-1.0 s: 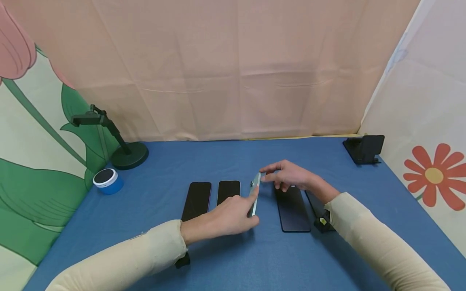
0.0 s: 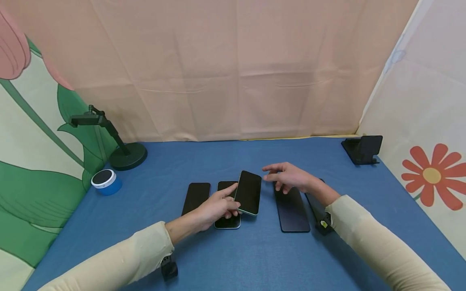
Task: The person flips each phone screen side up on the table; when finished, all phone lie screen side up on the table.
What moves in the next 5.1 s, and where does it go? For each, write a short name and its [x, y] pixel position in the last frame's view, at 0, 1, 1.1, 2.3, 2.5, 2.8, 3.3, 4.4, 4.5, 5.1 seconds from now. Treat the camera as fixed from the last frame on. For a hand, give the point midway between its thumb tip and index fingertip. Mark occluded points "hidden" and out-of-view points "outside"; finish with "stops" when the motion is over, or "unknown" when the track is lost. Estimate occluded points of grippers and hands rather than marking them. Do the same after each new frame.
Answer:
mint green phone with cracked screen: [248, 192] [255, 184] [256, 185] [257, 192] [259, 194] [259, 196] [259, 199] [259, 202] stops
left hand: [237, 192] [243, 187] [244, 188] [245, 194] [246, 196] [246, 197] [248, 201] [248, 202] [248, 202] [252, 215]
right hand: [260, 173] [259, 169] [259, 170] [258, 177] [258, 179] [259, 181] [259, 184] stops

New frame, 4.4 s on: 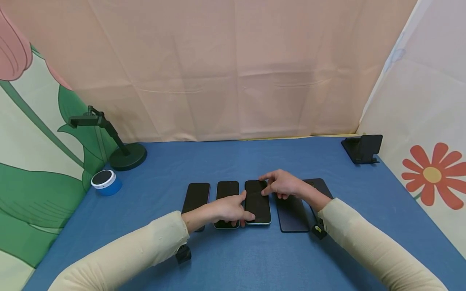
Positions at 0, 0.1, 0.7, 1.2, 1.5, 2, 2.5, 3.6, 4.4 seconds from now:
left hand: [247, 202] [247, 202] [251, 215] [250, 215] [250, 215] [249, 215] [249, 215] [274, 208] [283, 216]
right hand: [257, 185] [257, 186] [258, 187] [258, 187] [258, 187] [258, 187] [257, 187] [274, 175] [286, 177]

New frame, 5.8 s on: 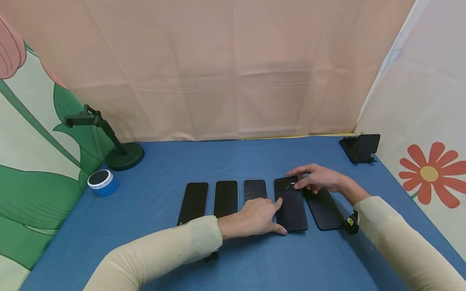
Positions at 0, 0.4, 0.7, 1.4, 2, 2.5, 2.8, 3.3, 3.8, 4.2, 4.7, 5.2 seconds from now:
large dark navy phone: [291, 204] [291, 203] [290, 203] [290, 200] [289, 198] [287, 197] [287, 197] [286, 196] [282, 195] [277, 198] [277, 196] [281, 193]
left hand: [281, 215] [281, 216] [281, 215] [300, 213] [300, 208] [298, 207] [297, 205] [294, 204] [285, 202] [271, 199] [266, 198] [269, 196]
right hand: [287, 180] [287, 182] [287, 182] [287, 180] [285, 178] [285, 174] [284, 174] [283, 173] [283, 171] [288, 170] stops

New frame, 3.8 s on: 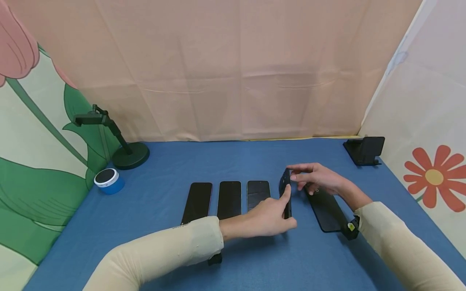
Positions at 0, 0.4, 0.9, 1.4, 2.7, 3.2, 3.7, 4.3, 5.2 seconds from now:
left hand: [289, 203] [274, 200] [269, 198] [273, 197] [276, 193] [275, 197] [277, 201] stops
right hand: [286, 172] [291, 172] [291, 175] [290, 174] [290, 174] [288, 176] [289, 182] [288, 184] [288, 186]

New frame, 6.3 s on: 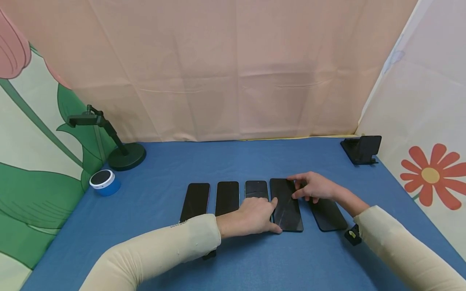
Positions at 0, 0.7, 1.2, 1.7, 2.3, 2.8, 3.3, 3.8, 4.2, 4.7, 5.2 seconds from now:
left hand: [277, 215] [277, 215] [277, 215] [277, 215] [289, 209] [312, 211] [320, 216] [317, 218] stops
right hand: [286, 186] [286, 186] [285, 187] [286, 187] [292, 178] [309, 174] [310, 176] [310, 176] [311, 176] stops

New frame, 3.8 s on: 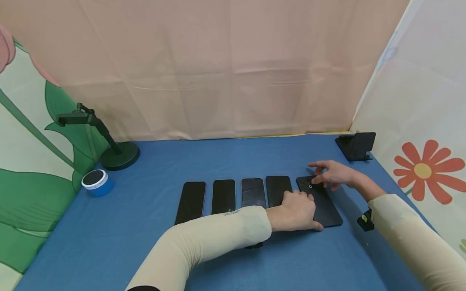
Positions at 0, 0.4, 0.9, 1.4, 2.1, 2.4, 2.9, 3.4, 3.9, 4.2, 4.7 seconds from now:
black phone with small rear camera: [320, 201] [320, 201] [318, 202] [318, 201] [316, 199] [316, 198] [316, 196] [315, 194] [314, 193] stops
left hand: [313, 214] [312, 215] [312, 214] [312, 212] [310, 211] [310, 211] [323, 207] [330, 204] [326, 201] [323, 199] [321, 198]

